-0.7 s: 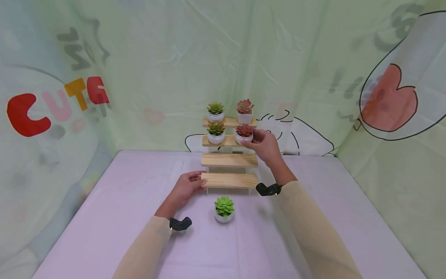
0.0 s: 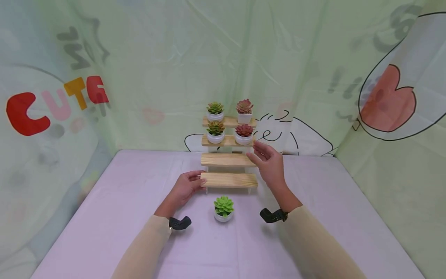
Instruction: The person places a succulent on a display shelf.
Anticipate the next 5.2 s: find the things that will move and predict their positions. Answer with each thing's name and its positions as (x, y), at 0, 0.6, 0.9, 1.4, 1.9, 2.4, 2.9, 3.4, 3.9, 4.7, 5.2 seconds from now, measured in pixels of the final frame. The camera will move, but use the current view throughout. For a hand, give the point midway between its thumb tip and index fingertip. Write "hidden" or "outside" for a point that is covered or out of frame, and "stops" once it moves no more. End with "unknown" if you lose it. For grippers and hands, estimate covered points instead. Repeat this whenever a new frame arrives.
bright green succulent in round white pot: (223, 208) (223, 208) (223, 208) (223, 209) (222, 209) (221, 198) (220, 182) (220, 167) (217, 159) (216, 154) (215, 154)
right hand: (261, 148) (250, 181) (242, 196) (235, 208) (232, 210) (230, 198) (229, 182) (230, 168) (227, 159) (226, 155) (226, 156)

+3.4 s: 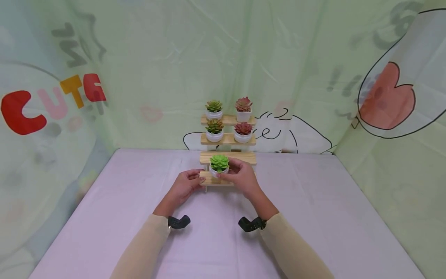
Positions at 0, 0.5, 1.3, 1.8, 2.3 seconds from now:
bright green succulent in round white pot: (219, 166) (216, 157) (215, 153) stops
right hand: (229, 166) (227, 158) (225, 154) stops

